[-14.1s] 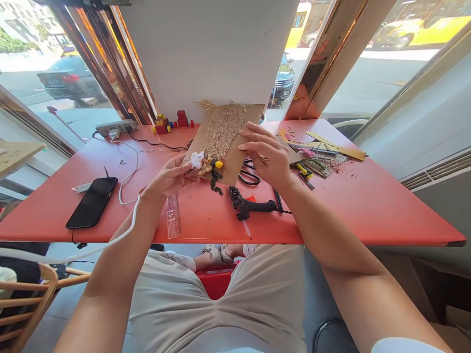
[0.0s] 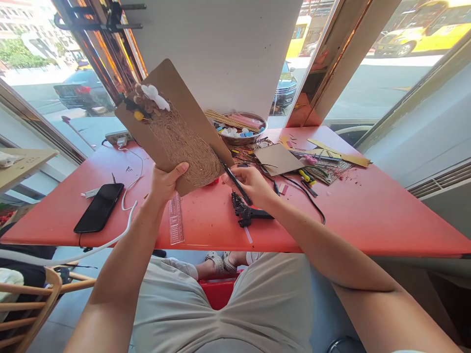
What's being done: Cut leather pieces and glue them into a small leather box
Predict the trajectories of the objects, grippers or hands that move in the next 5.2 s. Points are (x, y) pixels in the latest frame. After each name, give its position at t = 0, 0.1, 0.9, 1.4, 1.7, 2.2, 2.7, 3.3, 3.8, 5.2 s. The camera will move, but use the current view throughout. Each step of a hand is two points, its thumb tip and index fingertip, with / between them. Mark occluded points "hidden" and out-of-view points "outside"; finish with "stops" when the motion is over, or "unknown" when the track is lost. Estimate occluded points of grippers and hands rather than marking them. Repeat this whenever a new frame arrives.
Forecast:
cardboard panel decorated with twine and flowers: (175, 127) (173, 127) (182, 135) (176, 131) (171, 127) (182, 138) (183, 140) (171, 132) (179, 137) (200, 147)
black-handled scissors: (230, 175) (230, 175) (233, 172) (227, 174) (225, 172) (227, 172) (229, 171) (245, 175) (248, 174) (240, 176)
left hand: (189, 163)/(173, 137) (189, 163)/(173, 137) (187, 160)/(179, 143) (185, 163)/(173, 140) (184, 164)/(172, 139) (183, 161)/(177, 144) (189, 161)/(181, 148) (181, 156)/(171, 141) (185, 159)/(179, 146) (203, 170)/(197, 153)
right hand: (212, 176)/(232, 187) (212, 176)/(231, 187) (225, 169)/(228, 188) (216, 175)/(223, 187) (216, 177)/(223, 185) (222, 172)/(225, 186) (219, 174)/(227, 183) (241, 183)/(243, 197) (242, 179)/(252, 191) (225, 175)/(239, 187)

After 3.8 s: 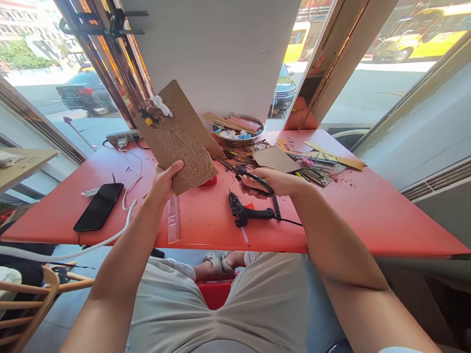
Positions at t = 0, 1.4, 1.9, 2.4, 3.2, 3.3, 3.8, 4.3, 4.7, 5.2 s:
cardboard panel decorated with twine and flowers: (179, 138) (199, 148) (195, 146) (194, 147) (195, 146) (200, 149) (200, 150) (203, 152) stops
black-handled scissors: (244, 175) (236, 177) (232, 177) (231, 176) (233, 176) (235, 176) (236, 175) (238, 173) stops
left hand: (184, 160)/(179, 147) (201, 171)/(196, 154) (200, 171)/(194, 155) (200, 170)/(193, 154) (202, 173)/(197, 157) (204, 176)/(199, 163) (206, 177)/(200, 161) (211, 182)/(204, 161) stops
right hand: (238, 179)/(249, 191) (222, 175)/(237, 188) (218, 174)/(235, 189) (214, 173)/(234, 189) (213, 175)/(235, 196) (215, 174)/(234, 195) (217, 170)/(236, 194) (217, 169)/(236, 189) (221, 165)/(238, 184) (222, 163)/(239, 182)

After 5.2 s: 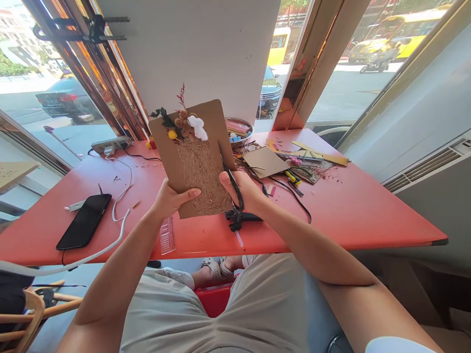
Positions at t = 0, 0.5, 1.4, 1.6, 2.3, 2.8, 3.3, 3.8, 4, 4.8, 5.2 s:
cardboard panel decorated with twine and flowers: (194, 159) (195, 161) (192, 156) (170, 148) (192, 179) (181, 142) (162, 141) (169, 139) (164, 135) (175, 143) (184, 146)
black-handled scissors: (230, 176) (229, 173) (228, 173) (231, 179) (265, 146) (232, 170) (228, 191) (226, 192) (225, 192) (230, 194) (226, 194)
left hand: (204, 189)/(196, 167) (207, 193)/(197, 169) (190, 176)/(189, 173) (178, 167)/(173, 157) unknown
right hand: (211, 168)/(230, 186) (210, 168)/(231, 185) (210, 170)/(229, 193) (221, 180)/(240, 197) (235, 158)/(242, 158) (202, 181)/(215, 185) (226, 196)/(243, 205) (221, 197)/(237, 207) (222, 197)/(236, 205) (229, 201)/(237, 211) (225, 199)/(240, 208)

